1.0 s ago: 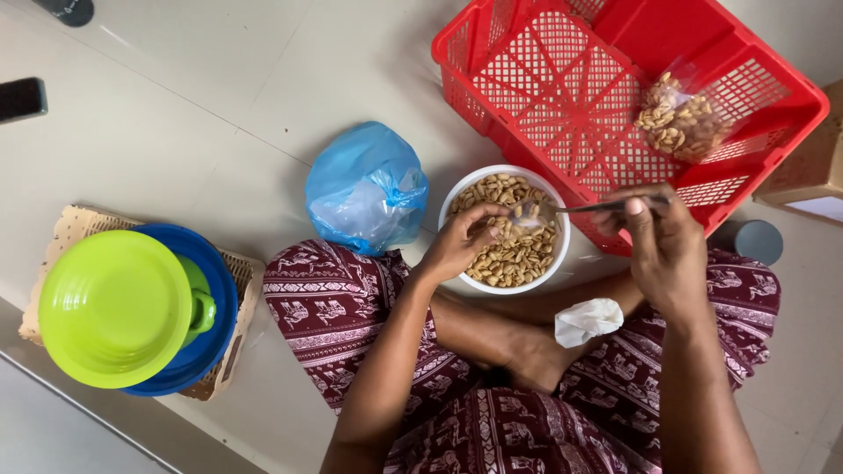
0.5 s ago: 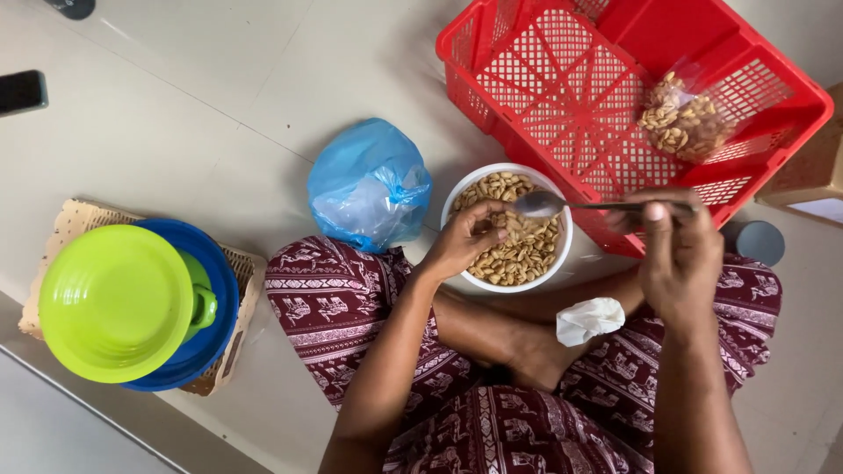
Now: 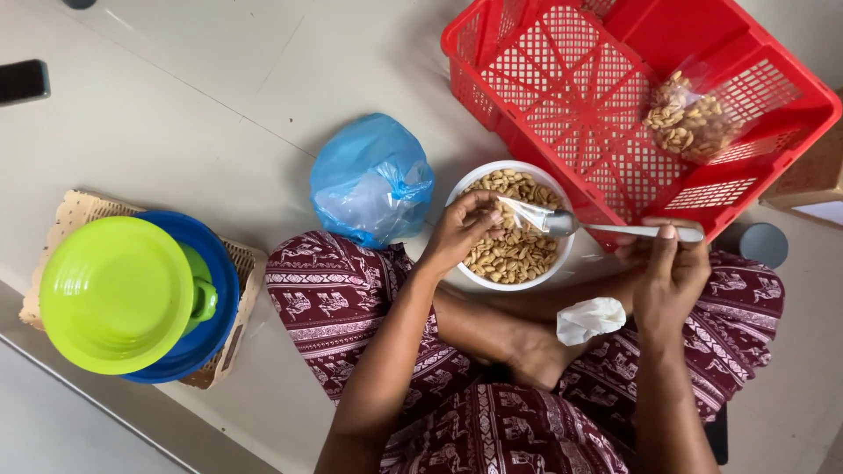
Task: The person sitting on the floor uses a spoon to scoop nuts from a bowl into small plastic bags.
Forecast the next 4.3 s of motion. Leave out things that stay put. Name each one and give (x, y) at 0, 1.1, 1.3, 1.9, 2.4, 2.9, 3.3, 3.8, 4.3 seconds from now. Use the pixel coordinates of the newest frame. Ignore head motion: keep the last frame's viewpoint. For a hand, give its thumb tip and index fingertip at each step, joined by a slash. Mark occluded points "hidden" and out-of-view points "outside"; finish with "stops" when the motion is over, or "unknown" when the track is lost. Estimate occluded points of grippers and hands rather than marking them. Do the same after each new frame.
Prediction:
metal spoon: (619, 229) (587, 233) (612, 232) (620, 215) (595, 226) (558, 242) (623, 229) (620, 223) (560, 248)
small clear plastic bag of nuts: (511, 215) (496, 202) (501, 201) (511, 210) (504, 200) (490, 216) (511, 202) stops
left hand: (498, 219)/(504, 201) (491, 204)/(483, 193) (487, 197)/(488, 189) (492, 208)/(497, 203) (487, 198)/(487, 195) (502, 212)/(489, 197) (492, 209)/(495, 191) (485, 207)/(491, 198) (491, 206)/(487, 194)
right hand: (667, 226)/(653, 221) (631, 231)/(613, 229) (660, 227)/(639, 223) (679, 220)/(663, 217) (640, 231)/(627, 229) (584, 271)/(582, 256) (674, 251)/(675, 240) (677, 240)/(684, 235) (587, 274)/(586, 260)

